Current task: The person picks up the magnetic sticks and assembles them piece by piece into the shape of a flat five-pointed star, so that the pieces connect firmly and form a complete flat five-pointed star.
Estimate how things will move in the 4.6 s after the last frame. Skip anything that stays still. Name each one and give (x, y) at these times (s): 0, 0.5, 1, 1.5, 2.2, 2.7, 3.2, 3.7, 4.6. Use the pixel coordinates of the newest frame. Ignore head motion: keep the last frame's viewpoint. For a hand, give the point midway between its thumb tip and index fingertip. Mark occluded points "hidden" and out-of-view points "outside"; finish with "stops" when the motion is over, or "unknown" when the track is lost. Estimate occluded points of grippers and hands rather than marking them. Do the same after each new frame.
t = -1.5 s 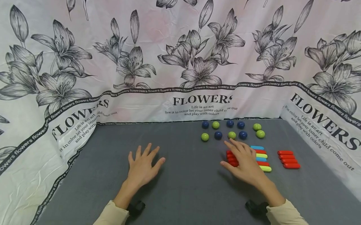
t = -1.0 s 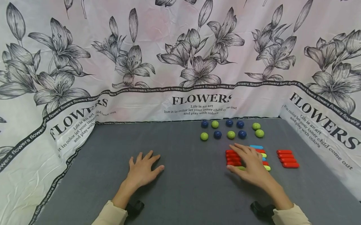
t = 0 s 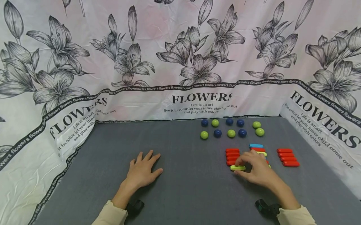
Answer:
yellow-green magnetic stick: (237, 167) (238, 168) (227, 173) (203, 175) (182, 178) (176, 180) stops
green magnetic ball: (204, 135) (204, 135) (204, 135) (204, 135) (204, 135) (204, 135) (204, 135) (203, 134) (187, 166)
right hand: (238, 169) (239, 170) (228, 174) (203, 175) (183, 179) (177, 180) (175, 180) (200, 139) (186, 169)

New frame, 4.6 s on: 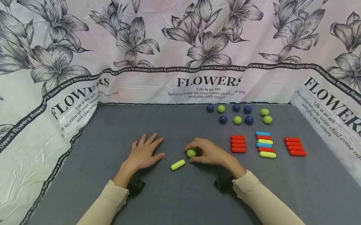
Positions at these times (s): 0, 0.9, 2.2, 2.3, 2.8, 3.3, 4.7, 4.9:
yellow-green magnetic stick: (178, 165) (179, 155) (176, 155) (176, 155) (176, 155) (174, 158) stops
green magnetic ball: (191, 153) (190, 154) (185, 162) (185, 162) (186, 162) (184, 163) (176, 164) (175, 165)
red magnetic stick: (239, 150) (239, 150) (239, 150) (239, 150) (239, 150) (238, 151) (206, 162) (194, 165)
right hand: (190, 156) (190, 155) (183, 164) (183, 163) (200, 153) (238, 145) (206, 163) (194, 166)

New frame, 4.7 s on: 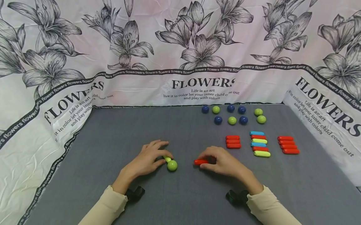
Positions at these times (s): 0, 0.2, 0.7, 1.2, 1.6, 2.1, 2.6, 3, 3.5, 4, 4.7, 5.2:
yellow-green magnetic stick: (168, 159) (167, 159) (168, 154) (168, 155) (171, 152) (173, 151) (173, 148) stops
green magnetic ball: (172, 166) (171, 166) (171, 165) (171, 165) (171, 164) (170, 163) (166, 157) stops
red magnetic stick: (201, 162) (189, 165) (183, 168) (181, 168) (182, 168) (179, 169) (172, 166) stops
green magnetic ball: (232, 121) (232, 121) (232, 121) (232, 121) (232, 121) (232, 121) (232, 121) (232, 121) (232, 121) (235, 122) (239, 123) (240, 125)
left hand: (172, 160) (172, 160) (171, 152) (175, 154) (179, 163) (178, 163) (175, 158) (174, 157) (173, 163) stops
right hand: (202, 164) (190, 167) (183, 169) (182, 170) (181, 170) (180, 170) (183, 167) (193, 158) (209, 138) (219, 120) stops

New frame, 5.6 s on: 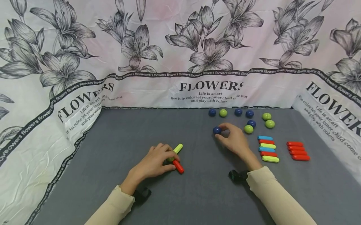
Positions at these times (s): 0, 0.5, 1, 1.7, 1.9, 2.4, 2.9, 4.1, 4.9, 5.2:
dark blue magnetic ball: (217, 131) (195, 164) (188, 172) (184, 175) stops
red magnetic stick: (241, 149) (241, 149) (241, 149) (241, 149) (241, 149) (241, 149) (241, 149) (239, 151) (193, 168) (193, 169)
right hand: (220, 131) (198, 164) (191, 172) (187, 176) (186, 176) (197, 164) (228, 145) (239, 152) (194, 169) (193, 170)

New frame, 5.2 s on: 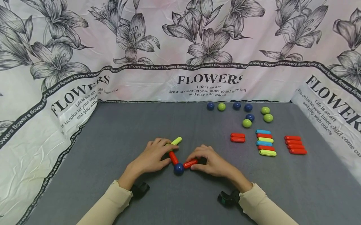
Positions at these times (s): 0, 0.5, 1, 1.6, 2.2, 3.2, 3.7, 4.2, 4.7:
green magnetic ball: (246, 123) (246, 123) (246, 123) (247, 123) (237, 122) (202, 161) stops
right hand: (191, 165) (191, 164) (207, 141) (247, 120) (237, 123) (196, 165) stops

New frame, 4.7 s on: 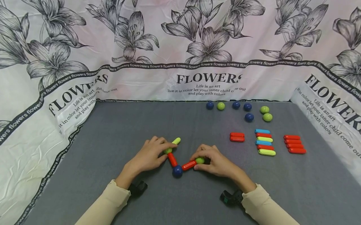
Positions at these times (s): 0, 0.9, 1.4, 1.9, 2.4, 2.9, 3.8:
red magnetic stick: (237, 139) (237, 139) (237, 140) (216, 148) (204, 152) (201, 153) (199, 151)
right hand: (194, 165) (229, 137) (236, 140) (216, 149) (205, 151) (202, 152) (197, 157)

